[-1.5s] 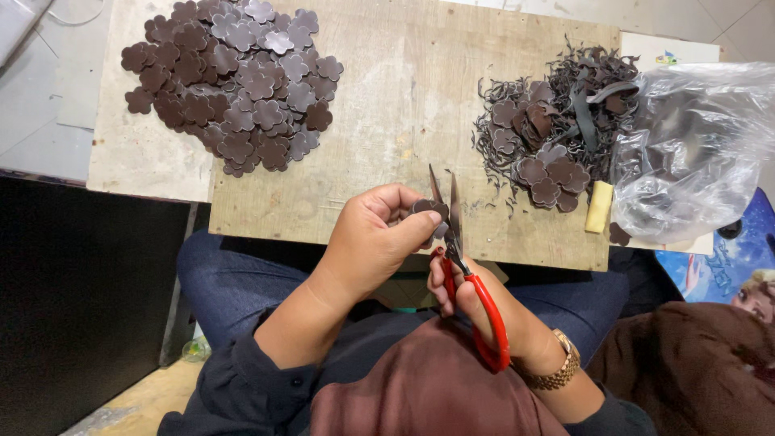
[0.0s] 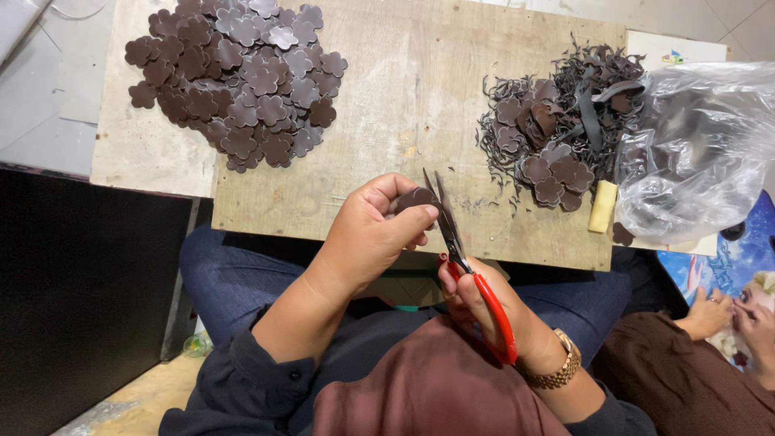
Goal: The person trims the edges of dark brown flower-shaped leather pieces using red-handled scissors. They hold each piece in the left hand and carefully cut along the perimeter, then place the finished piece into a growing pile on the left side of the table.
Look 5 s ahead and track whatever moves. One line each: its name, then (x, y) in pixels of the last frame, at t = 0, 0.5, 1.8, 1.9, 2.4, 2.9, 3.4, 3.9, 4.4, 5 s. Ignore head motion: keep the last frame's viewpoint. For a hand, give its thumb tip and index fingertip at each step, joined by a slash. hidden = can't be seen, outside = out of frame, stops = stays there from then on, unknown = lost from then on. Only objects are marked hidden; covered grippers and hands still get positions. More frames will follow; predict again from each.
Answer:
red-handled scissors: (460, 260) (459, 257) (460, 263) (459, 264) (460, 264) (460, 266) (462, 265) (461, 266) (460, 269) (472, 273)
dark brown flower-shaped leather piece: (418, 202) (418, 199) (424, 212) (423, 213) (423, 213) (428, 214) (424, 213) (431, 217) (430, 224) (441, 227)
left hand: (431, 210)/(426, 207) (428, 203)/(425, 198) (437, 225)/(428, 204) (437, 225)/(426, 202) (435, 227)/(419, 202) (434, 225)/(423, 204) (431, 223)/(420, 201) (436, 226)/(425, 208) (437, 232)/(424, 219) (446, 233)/(437, 228)
right hand: (465, 278)/(451, 295) (461, 276)/(448, 291) (469, 295)/(440, 290) (469, 294)/(442, 293) (471, 291)/(442, 291) (471, 297)/(437, 293) (473, 291)/(439, 289) (472, 302)/(435, 291) (475, 309)/(434, 297) (494, 317)/(436, 287)

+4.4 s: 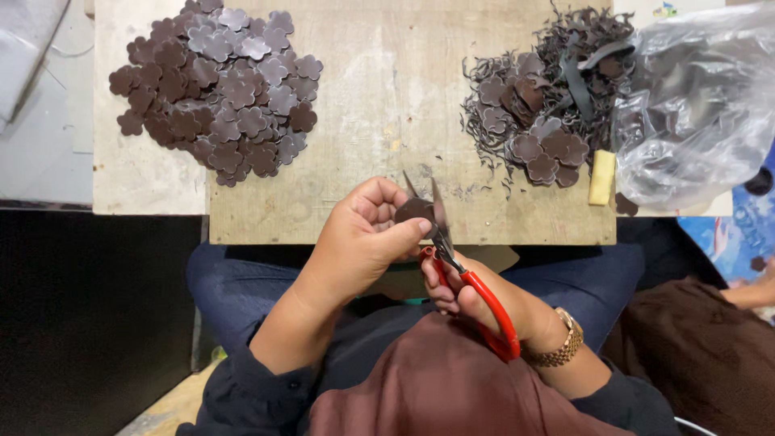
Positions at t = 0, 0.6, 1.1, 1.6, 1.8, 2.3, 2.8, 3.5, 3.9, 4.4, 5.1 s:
red-handled scissors: (451, 258) (462, 260) (454, 258) (453, 258) (453, 257) (459, 246) (458, 243) (452, 260) (452, 260) (456, 253) (452, 262)
dark brown flower-shaped leather piece: (415, 216) (428, 217) (419, 216) (426, 219) (425, 216) (436, 207) (422, 201) (412, 211) (412, 213) (420, 201) (411, 211)
left hand: (423, 223)/(409, 210) (433, 223)/(424, 218) (423, 222)/(416, 219) (427, 225)/(424, 221) (426, 222)/(425, 220) (436, 212)/(433, 213) (421, 209)/(416, 201) (412, 211)/(413, 216) (410, 213)/(410, 217) (419, 209)/(430, 211) (413, 221)/(411, 230)
right hand: (465, 298)/(430, 289) (484, 303)/(430, 278) (482, 298)/(418, 273) (466, 295)/(420, 276) (469, 290)/(418, 272) (462, 263)/(442, 274) (464, 258)/(450, 277) (458, 284)/(424, 272) (456, 277)/(433, 284) (461, 270)/(442, 283) (461, 295)/(427, 282)

